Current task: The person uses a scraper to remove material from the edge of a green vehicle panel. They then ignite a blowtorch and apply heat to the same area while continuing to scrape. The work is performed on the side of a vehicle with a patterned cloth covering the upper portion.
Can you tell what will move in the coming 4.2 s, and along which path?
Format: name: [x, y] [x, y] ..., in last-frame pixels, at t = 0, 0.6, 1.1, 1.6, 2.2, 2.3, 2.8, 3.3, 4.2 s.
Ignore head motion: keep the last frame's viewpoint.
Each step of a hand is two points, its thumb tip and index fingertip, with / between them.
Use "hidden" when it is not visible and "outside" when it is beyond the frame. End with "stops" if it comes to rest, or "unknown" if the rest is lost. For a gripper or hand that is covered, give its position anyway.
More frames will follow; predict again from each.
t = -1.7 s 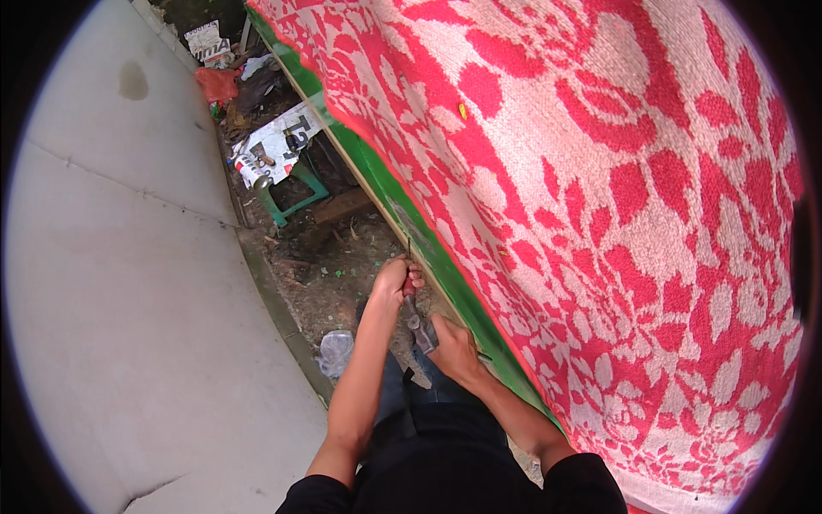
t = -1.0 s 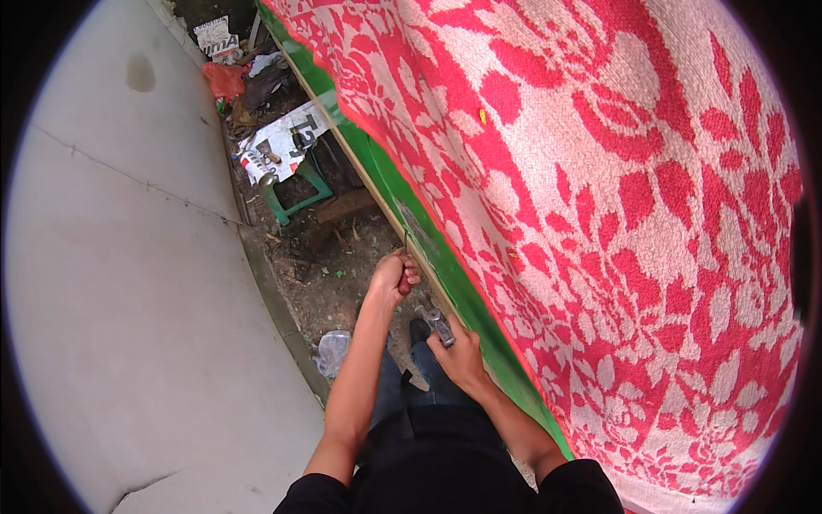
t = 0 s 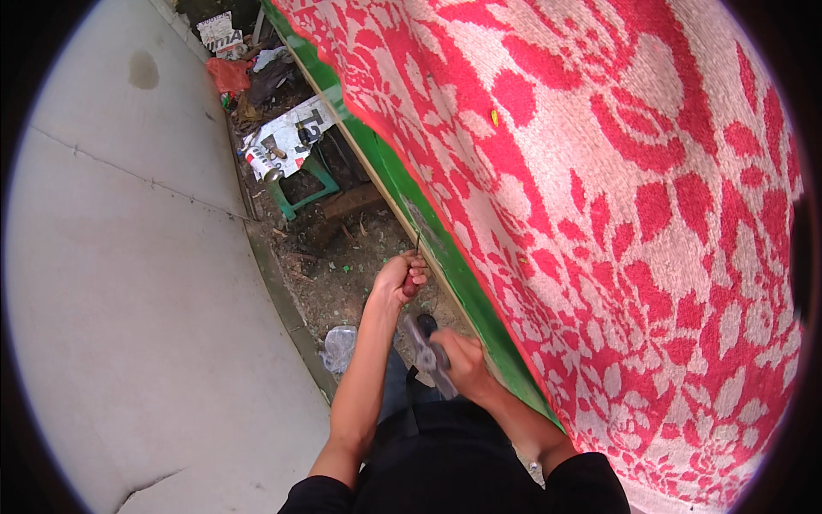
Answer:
red-handled screwdriver: [415, 265] [412, 268] [413, 260] [406, 262] [401, 254] [406, 257] [414, 266] [413, 257] [418, 267]
hammer with gray wrapped handle: [432, 359] [443, 330] [422, 327] [437, 316] [446, 320] [446, 317] [444, 321] [460, 318] [455, 329]
right hand: [423, 348]/[432, 332] [432, 342]/[444, 326] [422, 337]/[430, 317] [430, 324]/[443, 306] [435, 327]/[451, 304] [437, 327]/[451, 307] [438, 331]/[448, 326] [451, 323]/[461, 312] [445, 334]/[455, 330]

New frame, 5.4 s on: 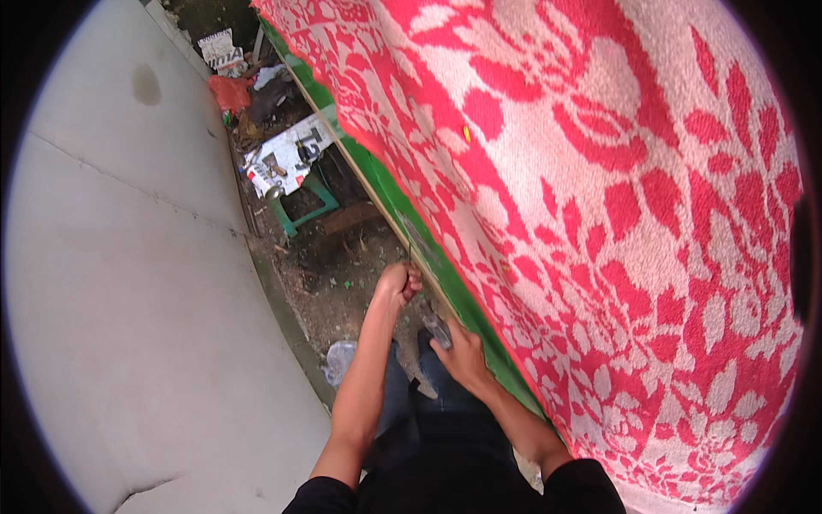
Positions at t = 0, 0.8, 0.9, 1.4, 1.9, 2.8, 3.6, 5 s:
hammer with gray wrapped handle: [438, 330] [434, 349] [436, 370] [448, 340] [441, 365] [446, 335] [426, 363] [446, 341]
left hand: [409, 264]/[411, 258] [415, 271]/[417, 263] [416, 272]/[418, 262] [415, 270]/[415, 262] [417, 275]/[418, 264] [410, 272]/[414, 262] [410, 268]/[409, 261] [417, 280]/[416, 270]
right hand: [433, 340]/[446, 330] [427, 355]/[435, 344] [426, 365]/[434, 351] [440, 343]/[448, 336] [430, 365]/[438, 350] [434, 343]/[443, 330] [415, 365]/[423, 345] [440, 350]/[448, 345]

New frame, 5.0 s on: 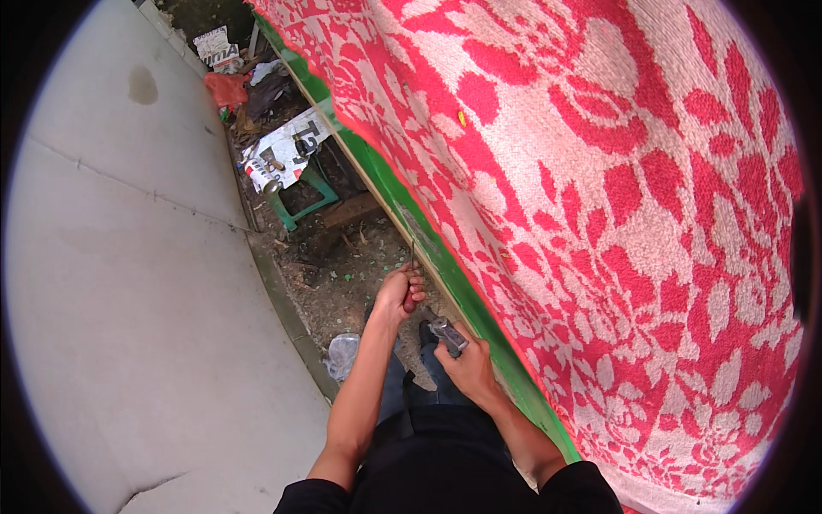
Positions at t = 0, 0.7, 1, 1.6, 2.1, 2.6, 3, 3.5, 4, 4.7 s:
hammer with gray wrapped handle: [447, 334] [434, 338] [425, 333] [438, 335] [422, 343] [435, 329] [433, 347] [444, 332] [448, 327] [452, 330]
right hand: [441, 343]/[449, 338] [428, 352]/[437, 333] [428, 342]/[436, 325] [429, 346]/[440, 332] [419, 350]/[431, 332] [427, 342]/[441, 325] [426, 356]/[437, 337] [435, 340]/[448, 323] [441, 336]/[450, 319] [441, 336]/[448, 324]

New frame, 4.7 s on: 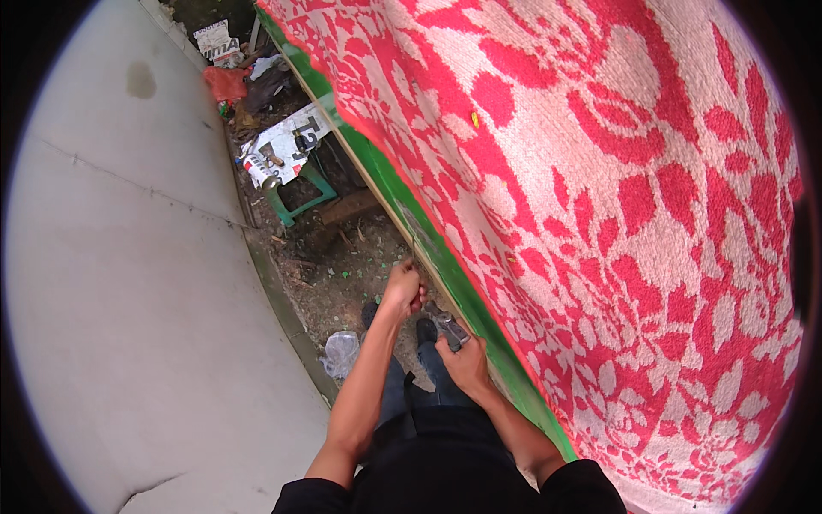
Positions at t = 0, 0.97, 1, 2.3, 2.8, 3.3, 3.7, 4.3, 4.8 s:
red-handled screwdriver: [415, 274] [395, 291] [394, 291] [405, 303] [382, 288] [331, 270] [260, 253] [254, 204] [277, 159]
hammer with gray wrapped handle: [452, 330] [437, 314] [435, 314] [430, 320] [424, 314] [368, 291] [316, 246] [287, 154] [280, 136]
left hand: [420, 274]/[423, 267] [408, 289]/[410, 289] [406, 288]/[408, 289] [432, 253]/[427, 250] [397, 272]/[403, 268] [341, 278]/[353, 276] [268, 253]/[282, 258] [261, 208]/[266, 203] [283, 166]/[282, 165]
right hand: [441, 337]/[448, 324] [419, 318]/[429, 311] [417, 318]/[427, 310] [423, 322]/[430, 324] [416, 317]/[424, 312] [355, 290]/[368, 282] [315, 254]/[321, 236] [286, 170]/[297, 153] [281, 151]/[293, 137]

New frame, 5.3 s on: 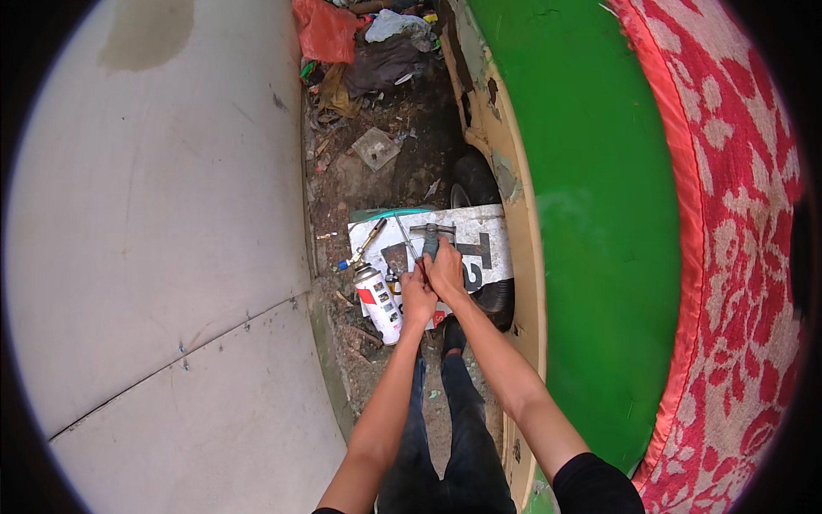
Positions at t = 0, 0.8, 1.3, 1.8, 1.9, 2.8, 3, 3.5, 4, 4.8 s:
blowtorch with gas canister: [372, 292] [379, 291] [346, 327] [349, 369] [359, 383] [352, 384] [339, 376] [337, 375] [351, 423] [340, 457]
small orange lighter: hidden hidden [390, 285] [436, 317] [453, 334] [422, 381] [420, 388] [437, 375] [468, 359] [455, 326]
left hand: [427, 283]/[424, 265] [393, 296]/[364, 289] [367, 333]/[333, 314] [374, 392]/[328, 335] [391, 405]/[339, 347] [375, 397]/[327, 363] [360, 393]/[312, 356] [358, 393]/[315, 354] [369, 439]/[344, 401] [361, 475]/[339, 441]
right hand: [428, 255]/[440, 240] [398, 287]/[402, 286] [385, 294]/[402, 280] [424, 328]/[426, 317] [437, 342]/[437, 338] [403, 383]/[431, 374] [393, 393]/[422, 377] [407, 383]/[431, 357] [467, 330]/[463, 350] [436, 327]/[434, 343]

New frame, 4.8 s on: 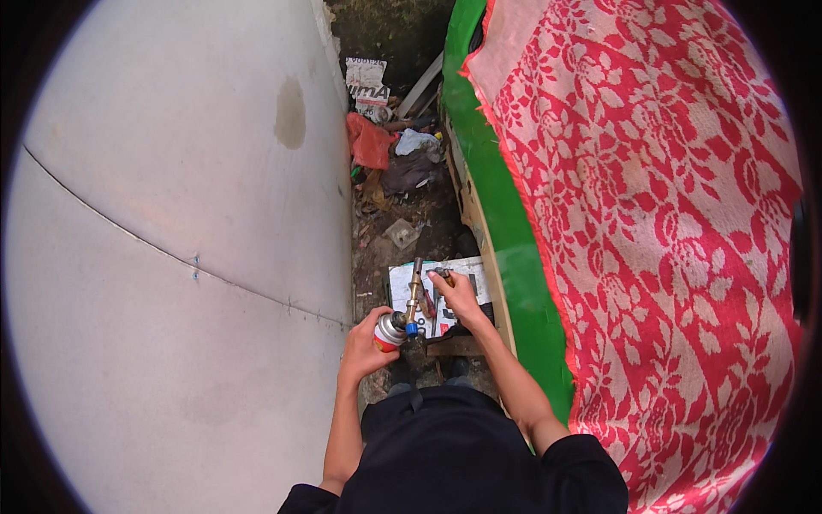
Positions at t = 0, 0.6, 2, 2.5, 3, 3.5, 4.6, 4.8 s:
blowtorch with gas canister: [388, 333] [386, 336] [384, 315] [391, 315] [389, 315] [391, 315] [386, 321] [386, 325]
small orange lighter: [444, 275] [445, 279] [440, 305] [430, 308] [435, 306] [435, 307] [432, 313] [429, 315]
left hand: [397, 350]/[391, 313] [394, 354]/[389, 316] [393, 332]/[380, 298] [397, 331]/[386, 297] [397, 333]/[385, 300] [397, 334]/[386, 300] [394, 339]/[381, 305] [393, 341]/[380, 308]
right hand: [436, 273]/[436, 287] [446, 265]/[441, 283] [421, 303]/[431, 305] [418, 304]/[428, 309] [420, 300]/[420, 315] [419, 303]/[424, 318] [413, 308]/[423, 318] [413, 311]/[423, 319]

